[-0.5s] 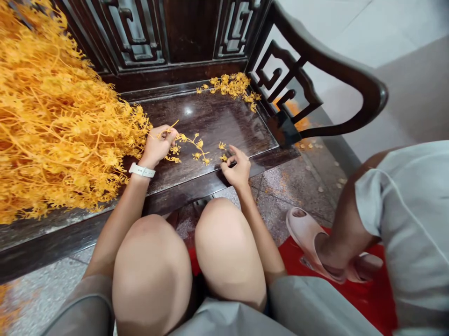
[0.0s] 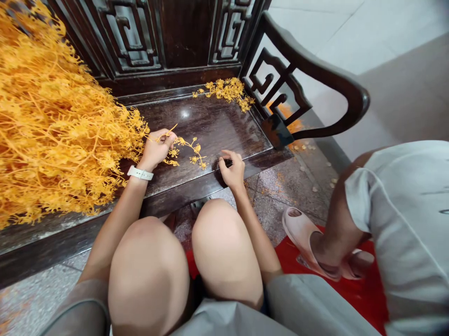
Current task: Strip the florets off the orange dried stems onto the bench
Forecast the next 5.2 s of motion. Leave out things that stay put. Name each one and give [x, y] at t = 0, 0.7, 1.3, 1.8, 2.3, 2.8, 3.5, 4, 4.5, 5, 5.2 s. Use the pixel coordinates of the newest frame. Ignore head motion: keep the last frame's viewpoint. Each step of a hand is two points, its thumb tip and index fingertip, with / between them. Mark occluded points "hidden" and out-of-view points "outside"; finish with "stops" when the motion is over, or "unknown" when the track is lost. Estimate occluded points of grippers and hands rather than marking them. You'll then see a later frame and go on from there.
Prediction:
orange dried stem: [182, 143] [183, 144] [185, 144] [185, 145] [190, 145] [191, 147] [171, 128] [172, 130] [181, 134] [190, 138] [190, 141]
left hand: [174, 136]/[175, 142] [177, 134]/[176, 139] [172, 137]/[176, 139] [172, 139]/[175, 140] [186, 134]/[184, 139] [179, 139]/[181, 143] [157, 127]/[161, 128] [160, 122]/[161, 130] unknown
right hand: [221, 158]/[220, 152] [218, 150]/[216, 158] [219, 152]/[217, 160] [221, 152]/[219, 160] [216, 153]/[210, 152] [214, 156]/[218, 158] [219, 155]/[228, 147] [220, 157]/[227, 148] [219, 150]/[222, 142] [213, 144]/[212, 144] [216, 144]/[221, 148]

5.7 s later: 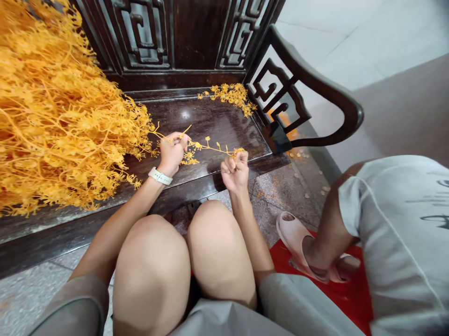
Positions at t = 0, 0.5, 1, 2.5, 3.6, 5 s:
orange dried stem: [200, 147] [174, 125] [182, 131] [192, 133] [174, 128] [191, 123]
left hand: [186, 138]/[189, 140] [169, 130]/[170, 133] [170, 125]/[171, 128] [185, 129]/[182, 132] [173, 128]/[164, 130] [174, 123]/[183, 124]
right hand: [230, 154]/[237, 160] [228, 207]/[226, 211] [225, 164]/[232, 158] [219, 159]/[215, 159] [203, 177]/[205, 184] [224, 166]/[232, 156]

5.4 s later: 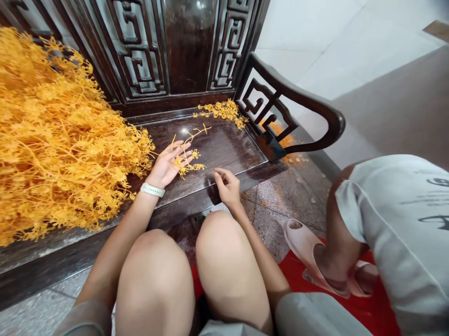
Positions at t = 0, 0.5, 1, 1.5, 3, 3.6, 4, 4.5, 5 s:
orange dried stem: [188, 141] [193, 149] [177, 142] [172, 146] [191, 155] [177, 154] [175, 143] [182, 146] [198, 162]
left hand: [180, 147]/[182, 143] [202, 167]/[195, 150] [182, 151]/[177, 138] [177, 146]/[172, 139] [183, 143]/[185, 150] [166, 137]/[167, 147] [165, 134]/[167, 143] [177, 140]/[177, 147] [199, 160]/[198, 162]
right hand: [215, 172]/[213, 168] [201, 165]/[204, 169] [201, 174]/[202, 175] [217, 178]/[229, 159] [220, 165]/[217, 166] [262, 171]/[250, 173] [226, 179]/[228, 175] [223, 177]/[228, 164] [205, 171]/[207, 170]

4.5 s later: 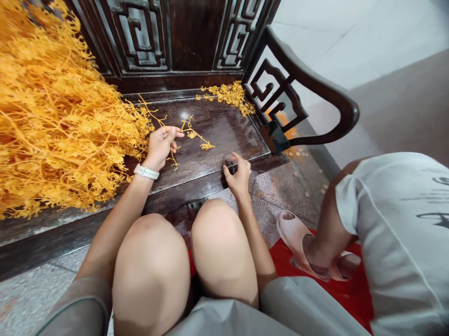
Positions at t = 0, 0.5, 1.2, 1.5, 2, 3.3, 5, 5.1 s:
orange dried stem: [184, 131] [201, 149] [181, 135] [197, 145] [190, 146] [172, 131] [119, 78] [154, 95]
left hand: [180, 123]/[179, 132] [202, 146]/[201, 149] [174, 130]/[177, 132] [198, 142]/[196, 146] [188, 142]/[190, 145] [166, 129]/[168, 130] [145, 112]/[147, 114] [149, 111]/[149, 114]
right hand: [225, 166]/[231, 153] [207, 159]/[209, 157] [200, 171]/[204, 166] [197, 163]/[206, 153] [204, 163]/[200, 166] [217, 149]/[222, 140] [213, 146]/[213, 153] [213, 144]/[214, 150]

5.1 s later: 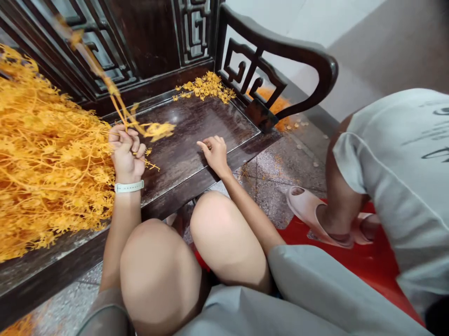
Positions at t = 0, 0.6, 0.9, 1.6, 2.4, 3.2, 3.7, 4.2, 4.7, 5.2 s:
orange dried stem: [123, 110] [150, 124] [149, 125] [154, 127] [174, 144] [154, 145] [153, 147] [148, 148] [91, 110] [139, 121]
left hand: [124, 126]/[124, 129] [133, 123]/[133, 131] [133, 123]/[133, 130] [142, 126]/[142, 132] [168, 143]/[169, 143] [133, 128]/[131, 135] [127, 127]/[126, 134] [126, 131]/[123, 135] [114, 133]/[104, 134] [127, 127]/[126, 132]
right hand: [197, 140]/[201, 145] [204, 135]/[208, 146] [204, 170]/[206, 151] [197, 164]/[200, 156] [188, 151]/[195, 140] [182, 163]/[188, 165] [182, 165]/[190, 168] [182, 166]/[190, 168] [194, 155]/[198, 158] [208, 167]/[208, 163]

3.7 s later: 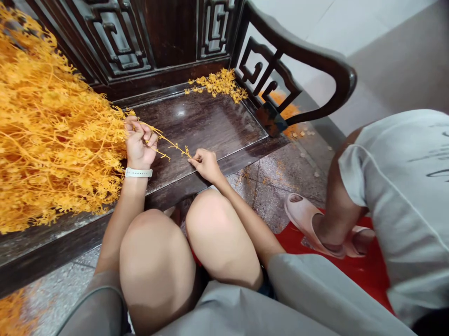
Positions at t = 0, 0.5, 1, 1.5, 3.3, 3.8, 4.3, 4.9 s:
orange dried stem: [163, 137] [157, 137] [106, 92] [152, 110] [168, 136] [151, 118] stops
left hand: [139, 114]/[138, 121] [137, 118]/[134, 122] [125, 118]/[116, 118] [140, 113]/[138, 119] [146, 118]/[143, 122] [125, 116]/[128, 118] [119, 113]/[132, 122] [127, 107]/[132, 119]
right hand: [188, 159]/[196, 163] [188, 161]/[196, 163] [202, 151]/[205, 154] [213, 164]/[214, 160] [205, 165]/[206, 173] [213, 161]/[216, 148] [216, 161]/[217, 150] [198, 166]/[212, 140]

